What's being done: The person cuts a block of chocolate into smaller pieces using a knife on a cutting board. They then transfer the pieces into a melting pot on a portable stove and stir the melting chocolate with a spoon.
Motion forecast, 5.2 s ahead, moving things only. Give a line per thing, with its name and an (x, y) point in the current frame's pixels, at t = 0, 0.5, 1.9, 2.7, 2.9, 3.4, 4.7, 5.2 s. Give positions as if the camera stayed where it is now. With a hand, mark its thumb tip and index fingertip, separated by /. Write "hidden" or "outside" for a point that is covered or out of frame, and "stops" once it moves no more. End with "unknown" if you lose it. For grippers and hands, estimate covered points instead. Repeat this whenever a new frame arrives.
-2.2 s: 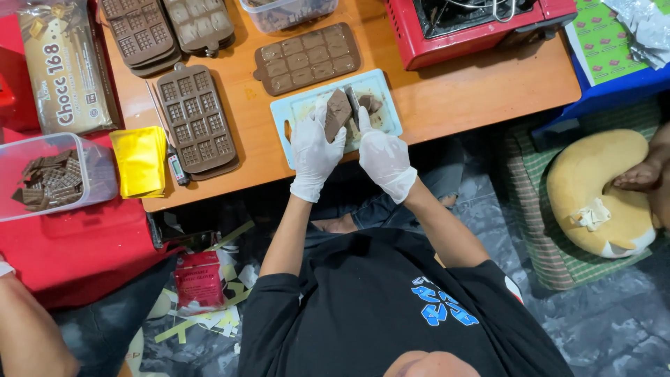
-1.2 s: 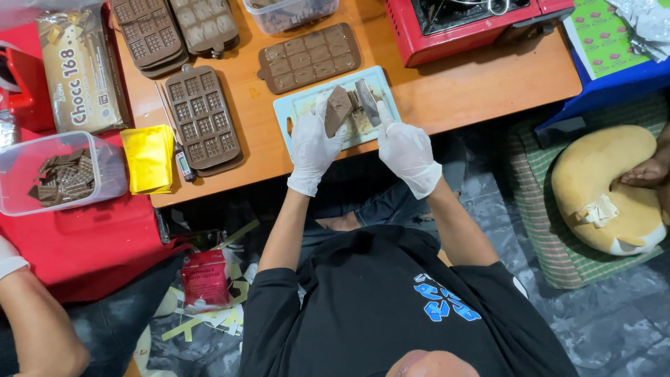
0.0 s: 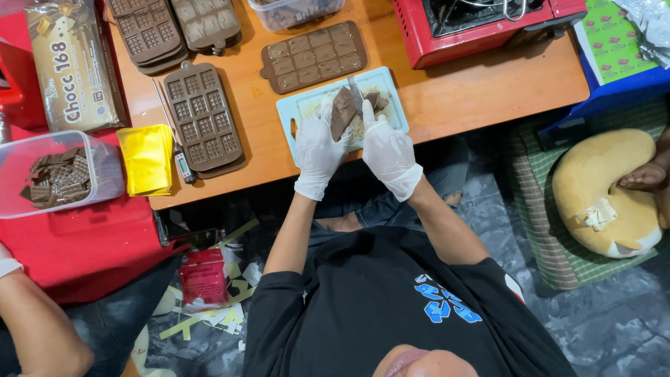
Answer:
white-handled knife: (359, 103) (360, 103) (413, 88) (408, 89) (405, 81) (420, 100) stops
handful of chocolate pieces: (378, 102) (378, 102) (378, 102) (378, 102) (378, 102) (369, 98) (407, 86) (478, 29)
right hand: (377, 131)/(363, 101) (375, 133)/(367, 101) (417, 106)/(414, 86) (410, 116)/(410, 98) (386, 116)/(386, 95) (376, 111)/(367, 96) (391, 86)/(390, 71) (450, 19)/(447, 2)

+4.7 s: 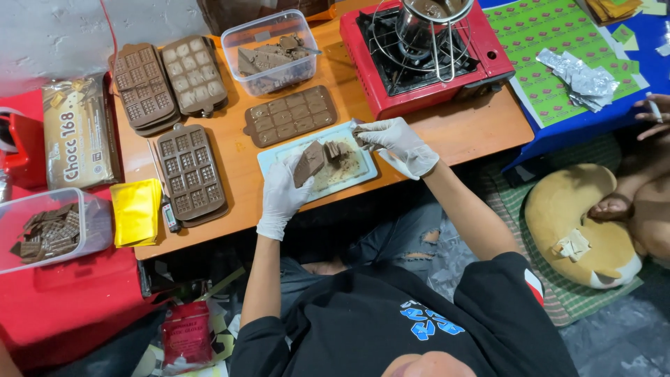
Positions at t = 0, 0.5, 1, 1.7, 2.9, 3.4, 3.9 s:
handful of chocolate pieces: (361, 137) (401, 93) outside outside hidden hidden hidden
right hand: (354, 138)/(354, 126) (391, 85)/(389, 72) outside outside (328, 154)/(335, 146) (331, 152)/(334, 144) (338, 148)/(339, 143)

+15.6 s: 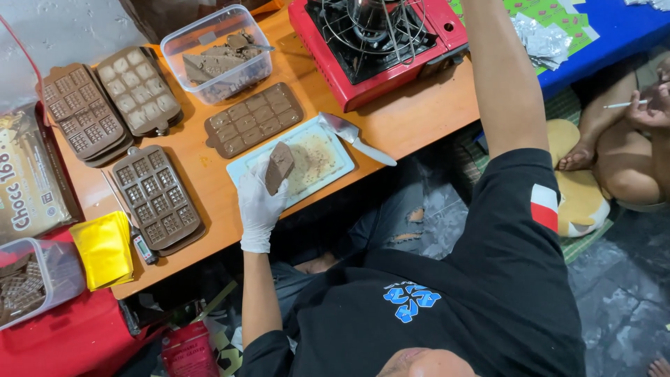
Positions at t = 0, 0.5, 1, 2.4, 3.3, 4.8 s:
chocolate block: (278, 167) (275, 167) (271, 176) (268, 188) (258, 177) (305, 189)
white-handled knife: (355, 139) (355, 139) (355, 139) (350, 138) hidden (369, 158)
left hand: (287, 179)/(268, 156) (287, 177)/(268, 154) (284, 183)/(267, 157) (286, 183)/(267, 160) (275, 182)/(263, 156) (352, 100)/(351, 86)

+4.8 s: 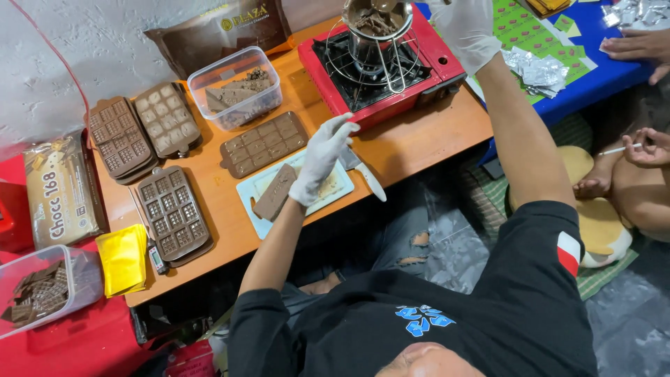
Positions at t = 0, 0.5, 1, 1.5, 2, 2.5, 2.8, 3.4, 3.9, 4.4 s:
steel melting pot with wire handle: (378, 26) (375, 32) (378, 35) stops
left hand: (351, 126)/(351, 114) (391, 88)/(398, 91) (340, 75)/(347, 92) (329, 70)/(329, 89) (319, 67)/(327, 58) (318, 67)/(326, 59) stops

